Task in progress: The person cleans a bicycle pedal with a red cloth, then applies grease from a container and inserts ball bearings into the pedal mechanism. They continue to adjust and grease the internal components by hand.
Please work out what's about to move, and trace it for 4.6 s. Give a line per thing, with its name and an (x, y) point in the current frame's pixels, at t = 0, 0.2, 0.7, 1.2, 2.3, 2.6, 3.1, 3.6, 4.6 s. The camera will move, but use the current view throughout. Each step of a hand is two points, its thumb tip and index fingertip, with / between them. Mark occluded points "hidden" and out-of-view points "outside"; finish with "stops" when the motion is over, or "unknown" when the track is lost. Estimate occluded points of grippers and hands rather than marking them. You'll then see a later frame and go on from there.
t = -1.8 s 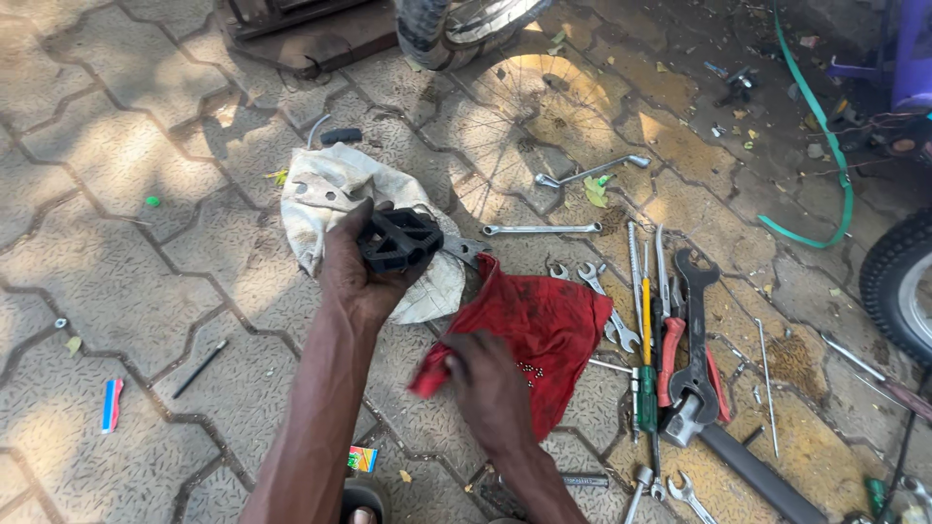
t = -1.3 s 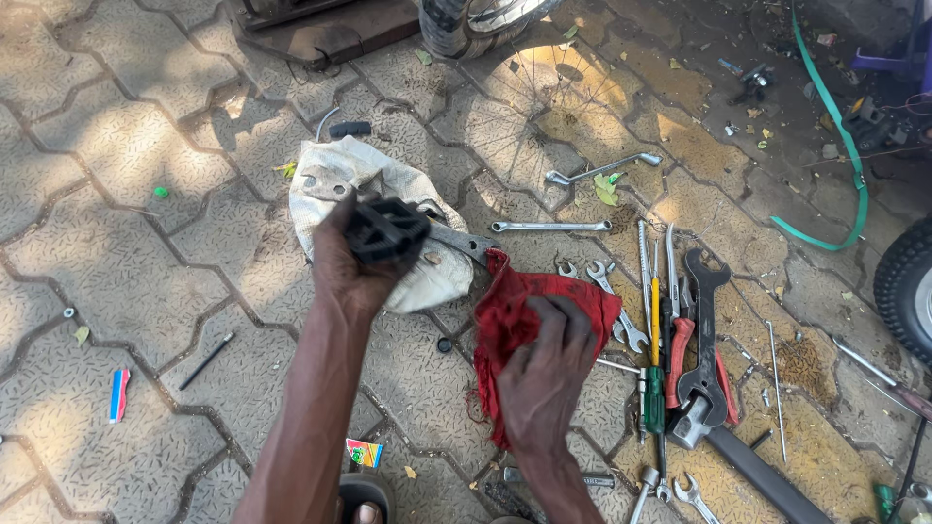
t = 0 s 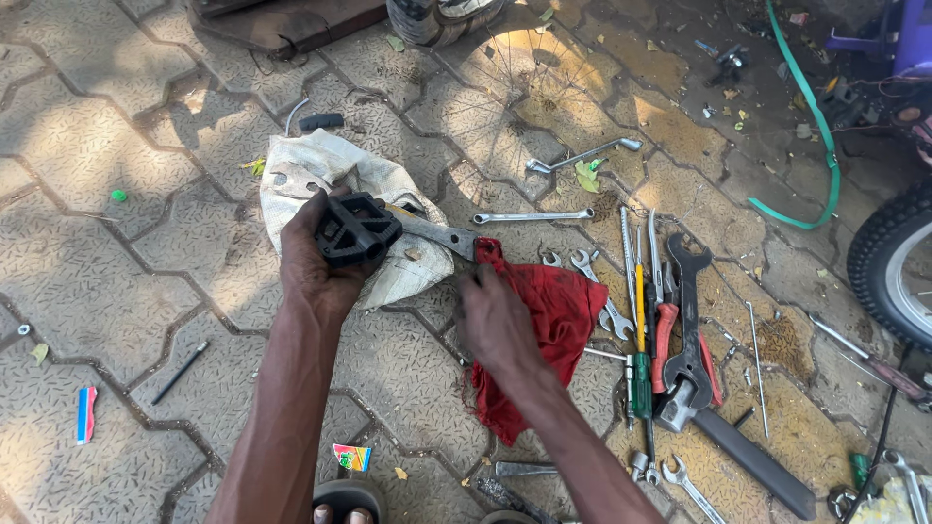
black bicycle pedal: (357, 229) (355, 232) (463, 351) (513, 416) (505, 415) (506, 418) (504, 416) (508, 415) (473, 311)
red cloth: (542, 329) (510, 346) (530, 345) (532, 328) (555, 348) (546, 366) (545, 365) (557, 359) (539, 354)
small black pedal cap: hidden hidden hidden hidden (627, 336) hidden hidden hidden (537, 263)
left hand: (318, 195)/(344, 190) (305, 192)/(347, 193) (500, 312)/(474, 290) (563, 400)/(554, 385) (542, 402)/(549, 393) (540, 403)/(541, 388) (543, 397)/(548, 380) (544, 392)/(544, 378) (466, 264)/(489, 276)
right hand: (465, 298)/(466, 285) (522, 277)/(520, 273) (587, 313)/(584, 311) (574, 349)/(572, 346) (602, 343)/(596, 333) (531, 306)/(525, 296) (527, 301)/(537, 300) (524, 306)/(524, 301) (583, 383)/(587, 383)

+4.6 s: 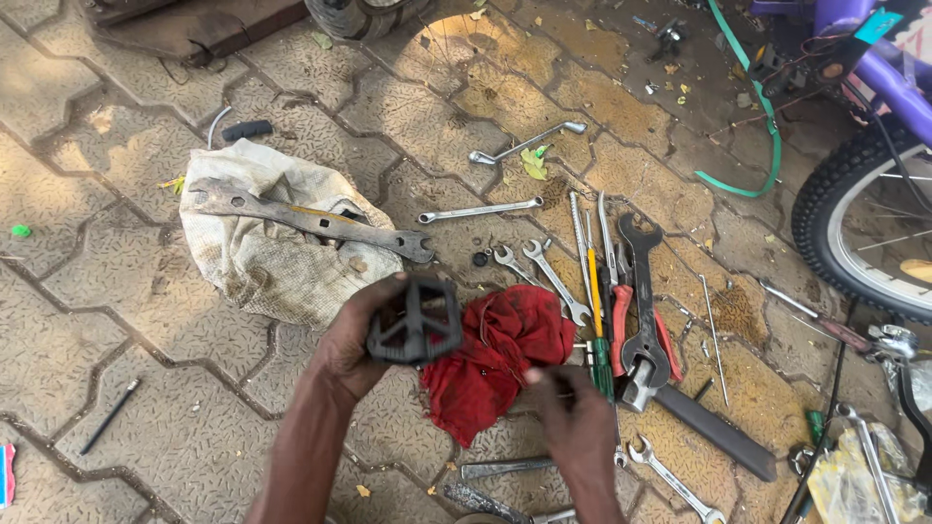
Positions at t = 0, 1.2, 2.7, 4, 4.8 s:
black bicycle pedal: (415, 322) (438, 305) (468, 326) stops
red cloth: (495, 354) (512, 338) (505, 358) (517, 347) (522, 330)
left hand: (401, 274)/(430, 283) (410, 274)/(420, 270) (445, 293)/(466, 294) (437, 295)/(461, 294) (444, 292)/(441, 293)
right hand: (539, 379)/(544, 378) (457, 343)/(452, 333) (483, 455)/(472, 437) (496, 385)/(502, 367) (482, 363)/(473, 349)

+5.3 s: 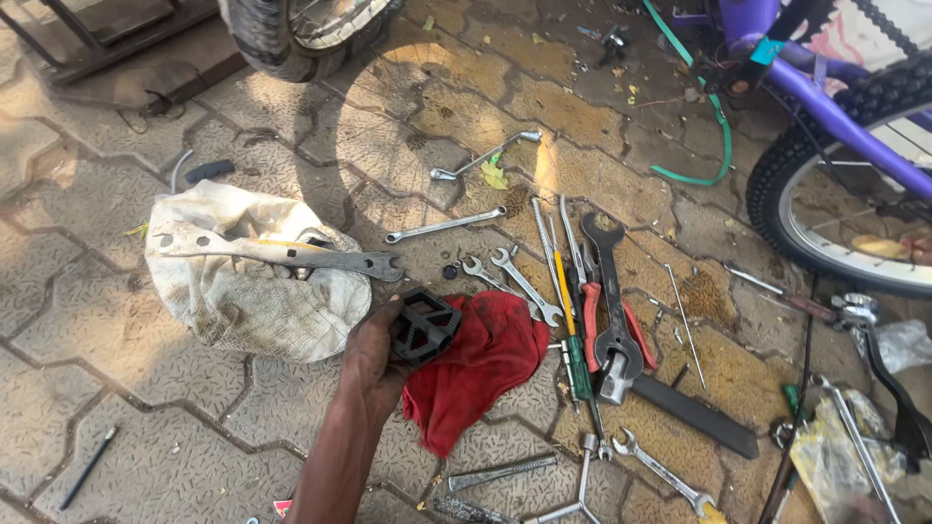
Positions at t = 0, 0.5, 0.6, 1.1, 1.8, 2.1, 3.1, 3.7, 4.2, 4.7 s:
black bicycle pedal: (424, 326) (408, 317) (404, 311) (399, 284) (400, 271) (383, 276) hidden hidden hidden (377, 273)
brown grease container: hidden hidden hidden (641, 300) (527, 214) (508, 243) (444, 293) (408, 282) (401, 279) (527, 210)
left hand: (395, 301)/(417, 300) (383, 287)/(406, 287) (380, 280)/(402, 280) (372, 256)/(380, 250) (371, 248)/(375, 243) (368, 259)/(372, 239) (371, 226)/(412, 232) (326, 232)/(378, 235) (329, 233)/(378, 235) (361, 252)/(359, 231)
right hand: (607, 415)/(633, 406) (642, 407)/(690, 393) (653, 405)/(707, 390) (592, 351)/(661, 306) (519, 267)/(575, 164) (517, 301)/(542, 188) (460, 366)/(443, 288) (416, 382)/(444, 298) (428, 375)/(473, 281) (484, 268)/(600, 167)

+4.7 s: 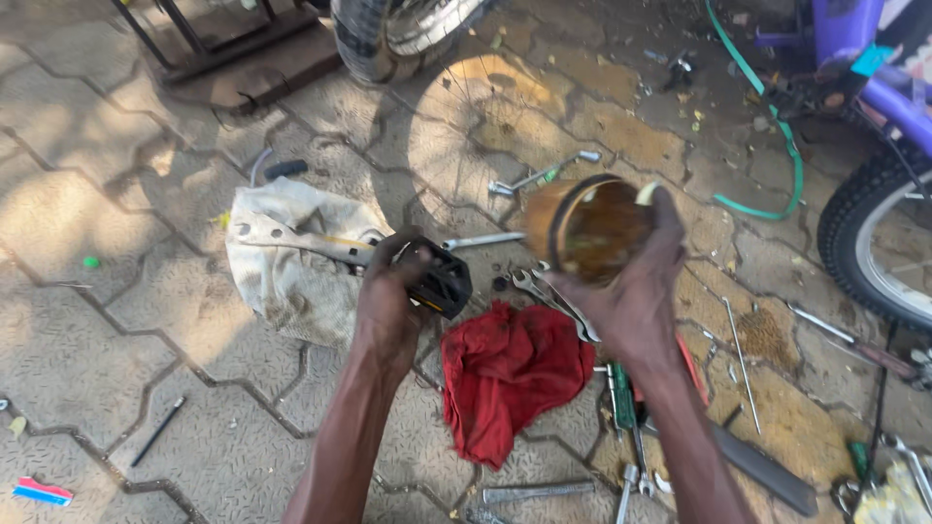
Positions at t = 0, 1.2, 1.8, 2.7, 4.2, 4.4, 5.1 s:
black bicycle pedal: (435, 279) (509, 282) (514, 294) (524, 312) (515, 315) (515, 316) (503, 305)
left hand: (422, 258)/(422, 238) (491, 299)/(495, 235) (513, 307)/(514, 278) (536, 368)/(525, 260) (509, 372)/(513, 265) (509, 371)/(511, 265) (483, 264)/(507, 279)
right hand: (542, 284)/(670, 192) (516, 360)/(531, 306) (549, 350)/(600, 283) (556, 351)/(558, 303) (584, 355)/(548, 326) (584, 344)/(566, 319) (536, 390)/(608, 316)

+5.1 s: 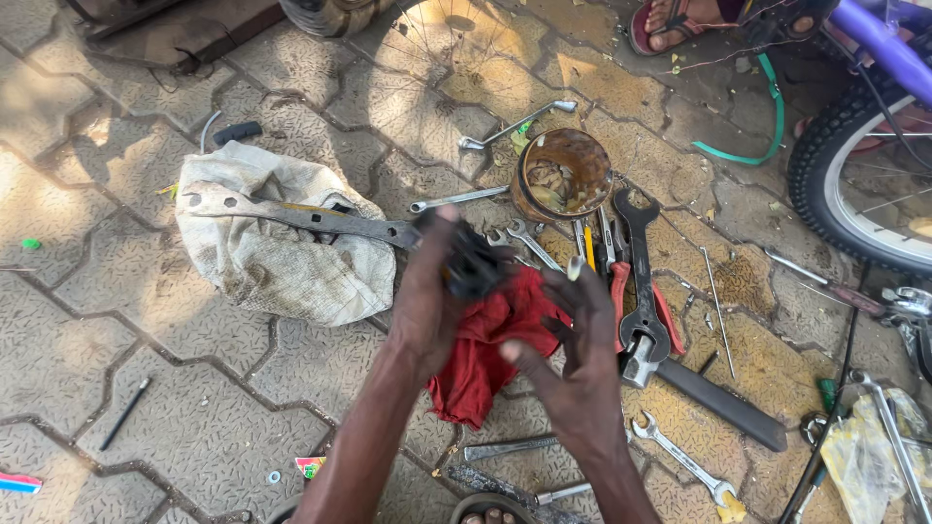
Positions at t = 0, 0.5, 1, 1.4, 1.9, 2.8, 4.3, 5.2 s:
black bicycle pedal: (469, 261) (511, 268) (475, 245) (500, 245) (484, 257) (503, 278) (484, 272) (474, 249)
left hand: (443, 216)/(474, 232) (437, 221)/(518, 269) (522, 271)/(436, 188) (542, 283)/(476, 200) (521, 274)/(452, 205) (519, 309)/(480, 228) (506, 312)/(457, 213) (479, 270)/(476, 237)
right hand: (507, 347)/(580, 266) (543, 289)/(604, 216) (548, 265)/(599, 155) (485, 196)/outside (533, 328)/(542, 252) (545, 339)/(523, 295) (540, 323)/(578, 267) (583, 178)/(568, 171)

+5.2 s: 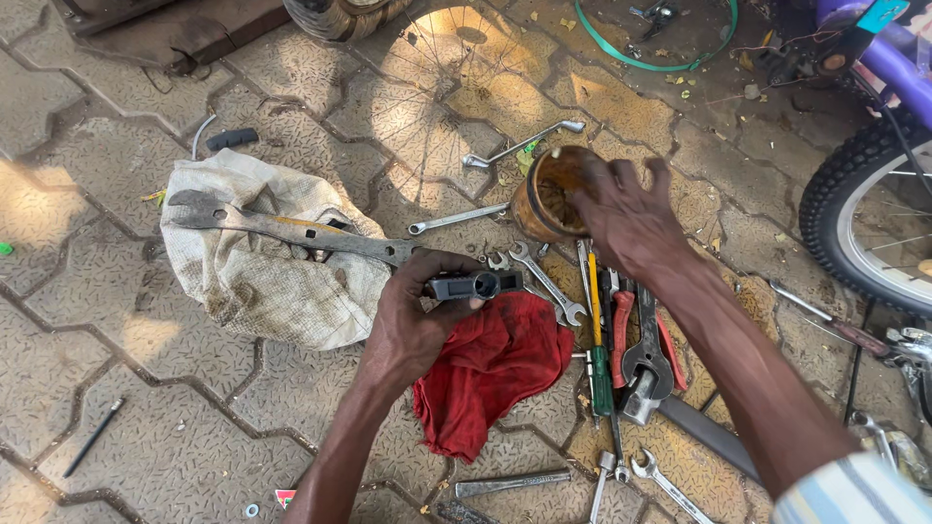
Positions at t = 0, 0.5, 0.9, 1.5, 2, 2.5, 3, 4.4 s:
black bicycle pedal: (475, 285) (489, 301) (486, 304) (487, 300) (454, 281) (416, 264) (420, 296) (439, 289)
left hand: (480, 308)/(477, 272) (500, 318)/(504, 286) (494, 328)/(498, 292) (461, 319)/(483, 286) (470, 304)/(449, 266) (430, 282)/(404, 252) (418, 298)/(419, 282) (432, 280)/(434, 274)
right hand: (590, 211)/(574, 203) (485, 382)/(528, 295) (506, 372)/(512, 319) (514, 366)/(504, 326) (567, 291)/(587, 236) (556, 245)/(566, 217) (512, 358)/(521, 332) (493, 367)/(494, 327)

